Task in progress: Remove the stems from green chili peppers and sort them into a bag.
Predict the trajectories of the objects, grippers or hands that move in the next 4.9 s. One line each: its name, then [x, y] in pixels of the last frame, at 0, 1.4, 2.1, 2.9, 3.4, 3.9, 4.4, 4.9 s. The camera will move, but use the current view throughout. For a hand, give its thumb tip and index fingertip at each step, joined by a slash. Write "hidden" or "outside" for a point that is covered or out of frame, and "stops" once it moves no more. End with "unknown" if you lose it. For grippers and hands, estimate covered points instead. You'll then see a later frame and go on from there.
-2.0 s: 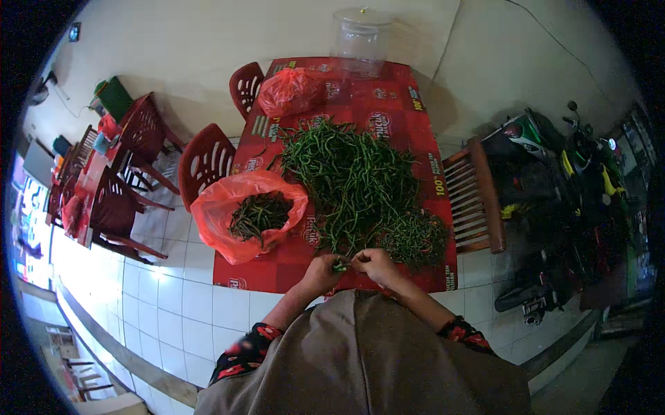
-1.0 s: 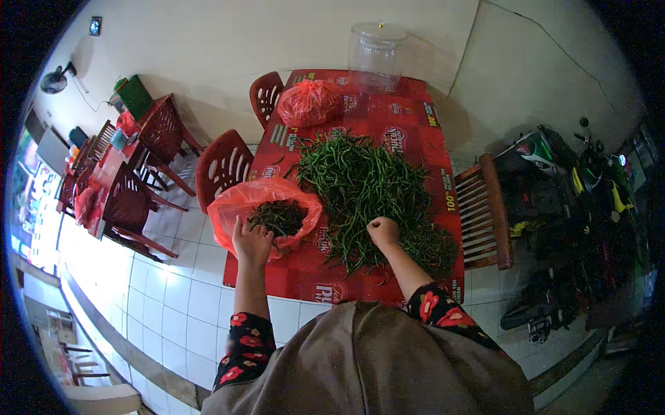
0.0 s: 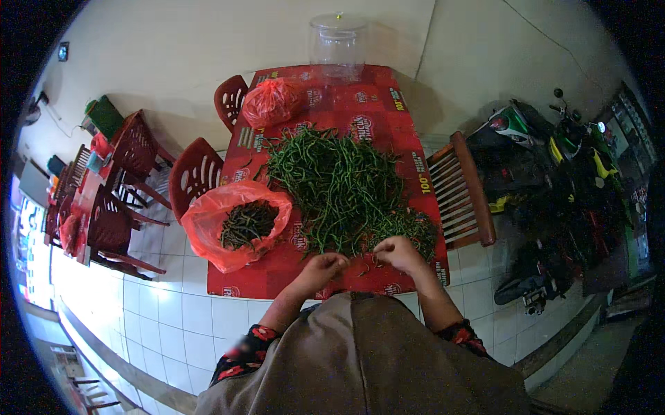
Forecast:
green chili pepper: hidden hidden hidden [363, 260] [240, 215] hidden hidden hidden
green chili pepper: hidden hidden hidden hidden hidden [334, 239] [341, 263] hidden
left hand: [344, 266]/[348, 269] [363, 274]/[366, 272] [253, 219]/[238, 218] [361, 263]/[364, 258] [246, 217]/[247, 212] [330, 250]/[327, 233] [338, 266]/[342, 261] [254, 231]/[246, 219]
right hand: [384, 256]/[379, 251] [371, 270]/[373, 268] [370, 237]/[366, 232] [372, 256]/[371, 254] [356, 251]/[349, 246] [347, 240]/[349, 238] [366, 262]/[369, 256] [324, 218]/[331, 209]

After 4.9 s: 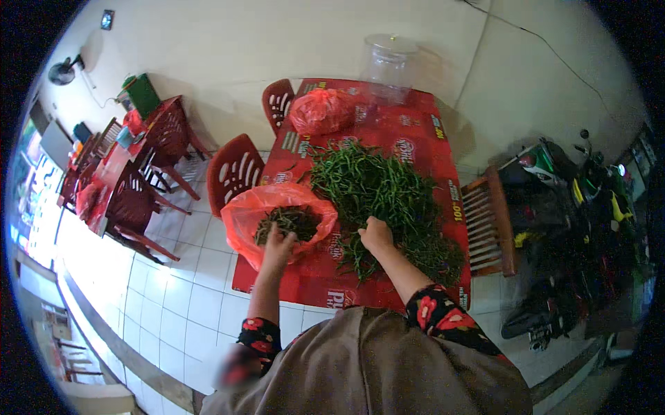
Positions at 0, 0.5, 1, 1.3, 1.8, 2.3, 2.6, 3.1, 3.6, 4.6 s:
long green chili pepper: hidden [365, 233] [384, 249] [386, 272] [355, 251] hidden hidden hidden hidden hidden
green chili pepper: hidden hidden hidden hidden hidden hidden [390, 277] [403, 269] [317, 265] hidden
left hand: [295, 234]/[287, 222] [312, 230]/[301, 217] [316, 237]/[308, 222] [389, 278]/[391, 269] [359, 257]/[361, 254] [318, 237]/[321, 233] [392, 274]/[390, 276] [402, 266]/[405, 268] [319, 269]/[321, 264] [377, 261]/[378, 246]
right hand: [363, 232]/[370, 224] [372, 236]/[382, 227] [409, 242]/[409, 240] [397, 267]/[397, 266] [420, 265]/[416, 260] [391, 273]/[390, 272] [394, 281]/[396, 277] [422, 269]/[421, 268] [397, 274]/[399, 268] [396, 262]/[399, 258]

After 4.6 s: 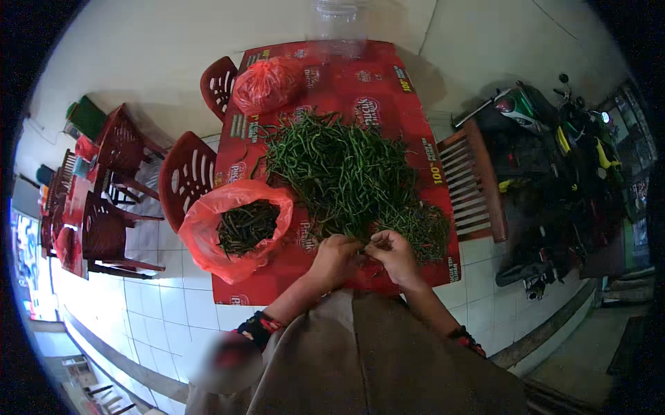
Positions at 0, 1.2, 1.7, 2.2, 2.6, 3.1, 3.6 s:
green chili pepper: hidden [349, 262] [371, 270] [250, 247] hidden hidden hidden
green chili pepper: hidden hidden hidden hidden hidden [350, 258] [369, 285]
left hand: [351, 254]/[350, 237] [334, 260]/[324, 245] [372, 272]/[371, 265] [262, 248]/[262, 242] [264, 247]/[246, 238] [355, 264]/[355, 260] [368, 289]/[371, 283]
right hand: [373, 249]/[375, 244] [359, 259]/[355, 255] [379, 264]/[379, 262] [389, 237]/[383, 230] [348, 257]/[350, 253] [359, 255]/[358, 250] [384, 278]/[382, 277]

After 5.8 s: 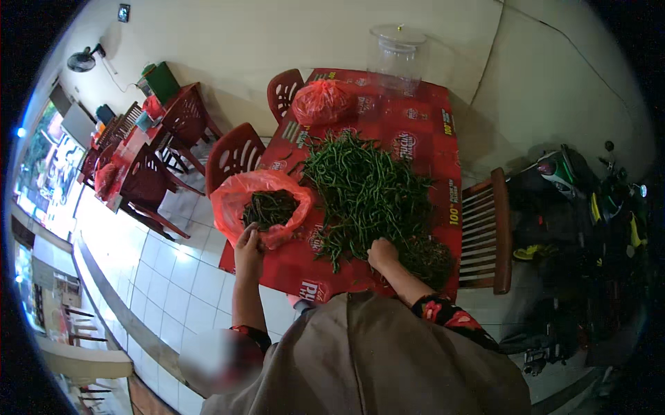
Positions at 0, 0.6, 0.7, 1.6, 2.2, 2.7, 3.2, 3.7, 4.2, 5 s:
green chili pepper: hidden [369, 237] [356, 241] [276, 237] hidden hidden hidden hidden hidden hidden
green chili pepper: hidden hidden hidden hidden [346, 228] [353, 258] [342, 267] [260, 202] hidden hidden
green chili pepper: hidden hidden hidden hidden hidden hidden hidden hidden [348, 228] [281, 218]
left hand: [254, 231]/[258, 224] [281, 215]/[275, 195] [322, 230]/[324, 208] [279, 225]/[285, 223] [321, 230]/[317, 211] [357, 266]/[360, 262] [343, 278]/[350, 271] [262, 207]/[259, 202] [331, 238]/[328, 222] [286, 224]/[288, 220]
right hand: [371, 251]/[374, 249] [372, 241]/[375, 238] [370, 246]/[373, 244] [386, 239]/[383, 225] [361, 228]/[365, 224] [362, 257]/[364, 252] [349, 268]/[348, 264] [363, 235]/[366, 226] [360, 222]/[365, 220] [397, 247]/[399, 237]

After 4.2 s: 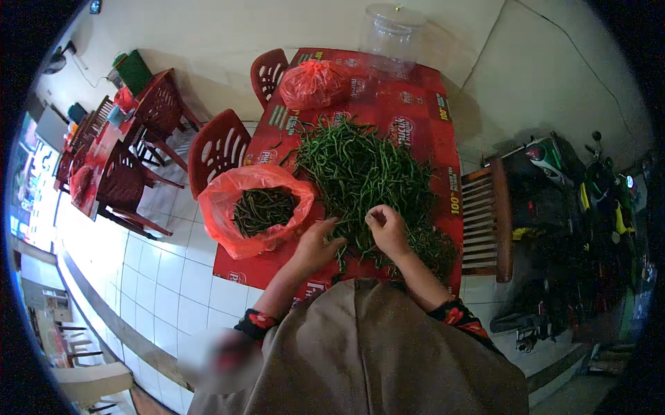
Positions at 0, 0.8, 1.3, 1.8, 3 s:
green chili pepper: [355, 225] [280, 218] hidden hidden hidden
green chili pepper: hidden hidden [357, 240] [371, 242] hidden
left hand: [339, 238]/[333, 220] [286, 224]/[287, 219] [306, 230]/[295, 207] [370, 245]/[373, 239] [324, 239]/[319, 217]
right hand: [368, 218]/[373, 216] [403, 241]/[406, 231] [366, 246]/[366, 238] [381, 240]/[383, 237] [360, 242]/[366, 239]

